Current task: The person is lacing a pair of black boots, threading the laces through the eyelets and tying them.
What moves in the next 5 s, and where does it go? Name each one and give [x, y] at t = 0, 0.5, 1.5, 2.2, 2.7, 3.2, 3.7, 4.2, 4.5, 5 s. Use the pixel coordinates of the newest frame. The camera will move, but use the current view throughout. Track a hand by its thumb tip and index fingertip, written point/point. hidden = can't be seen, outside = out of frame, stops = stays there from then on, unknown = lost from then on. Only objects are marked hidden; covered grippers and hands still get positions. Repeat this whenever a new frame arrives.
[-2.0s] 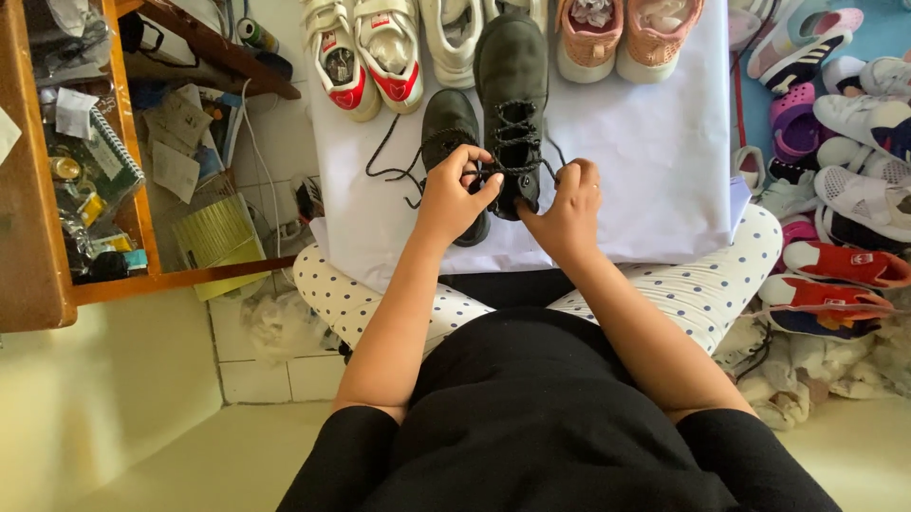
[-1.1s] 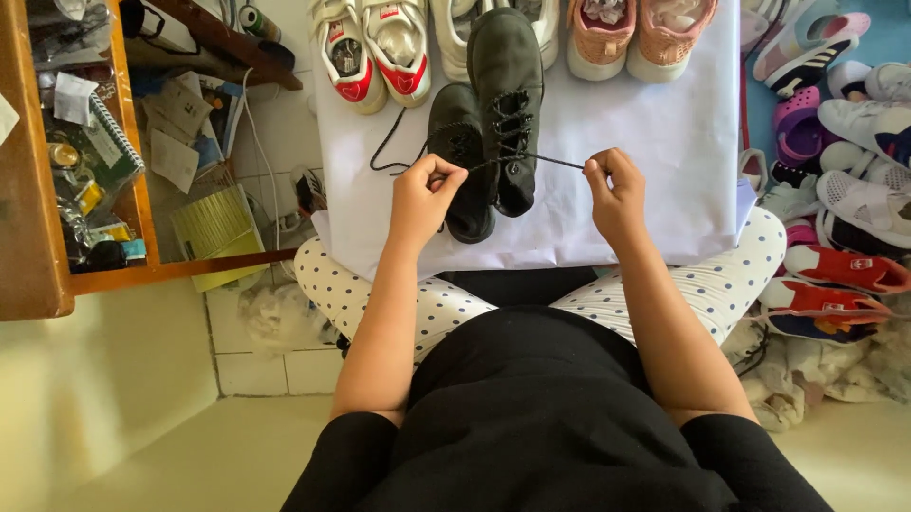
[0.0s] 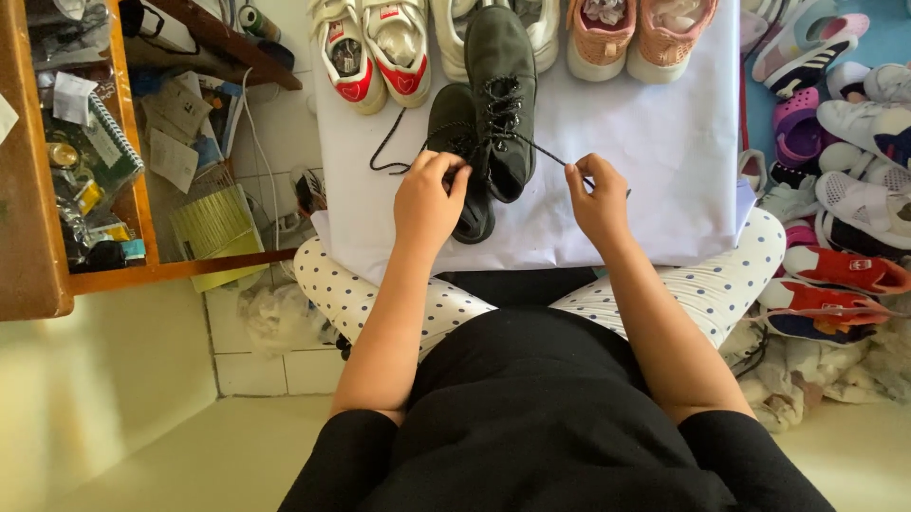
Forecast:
black lace-up boot: [501, 102] [501, 102] [517, 108] [518, 129] [521, 133] [518, 128] [516, 127] [513, 120] [522, 121] [528, 118]
black shoelace: [505, 134] [508, 132] [537, 134] [535, 154] [538, 155] [533, 150] [536, 149] [535, 144] [543, 144] [568, 146]
left hand: [467, 172]/[462, 171] [498, 164]/[472, 150] [528, 201]/[509, 178] [559, 502]/[555, 504] [547, 487]/[552, 484] outside [534, 185]/[517, 184] [533, 195]/[514, 170] [542, 196]/[524, 167] [546, 200]/[529, 165]
right hand: [570, 165]/[574, 178] [599, 172]/[609, 170] [586, 175]/[588, 171] [519, 184]/[551, 178] [522, 187]/[553, 179] [525, 184]/[548, 167] [529, 181]/[559, 181] [536, 172]/[546, 179] [583, 153]/[566, 165] [634, 129]/[620, 120]

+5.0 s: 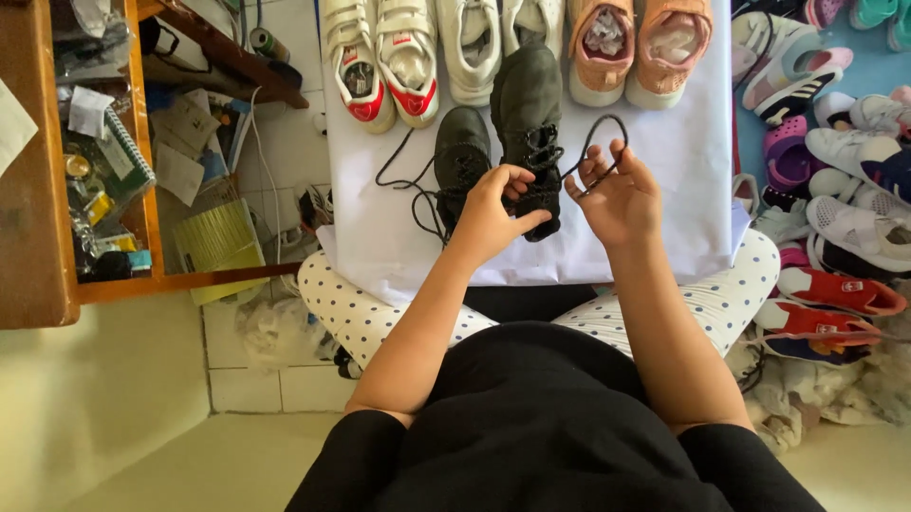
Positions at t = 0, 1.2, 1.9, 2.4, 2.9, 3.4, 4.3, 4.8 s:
black shoelace: [567, 165] [564, 168] [569, 161] [568, 163] [565, 161] [562, 161] [526, 176] [536, 167]
left hand: [545, 217]/[529, 183] [542, 218]/[533, 174] [542, 212]/[541, 193] [536, 209]/[541, 196] [534, 200]/[532, 195] [529, 205]/[529, 201] [439, 164]/[441, 169] [505, 194]/[504, 193]
right hand: [629, 150]/[616, 141] [569, 181]/[576, 171] [561, 187]/[567, 178] [557, 185]/[565, 180] [545, 188]/[557, 182] [540, 187]/[561, 179] [529, 188]/[536, 174] [531, 187]/[539, 172]

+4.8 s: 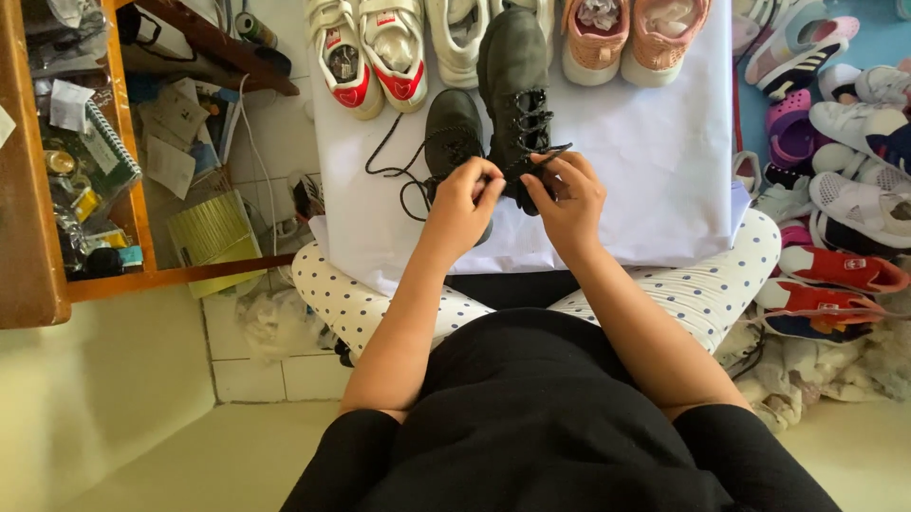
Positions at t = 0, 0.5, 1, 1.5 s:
black lace-up boot: [517, 108] [537, 106] [560, 110] [510, 104]
black shoelace: [531, 154] [540, 156] [545, 155] [517, 135]
left hand: [500, 183]/[498, 181] [471, 190]/[467, 189] [465, 185]/[459, 192] [498, 187]/[492, 144]
right hand: [526, 174]/[534, 159] [542, 164]/[571, 170] [527, 171]/[565, 146] [520, 194]/[531, 150]

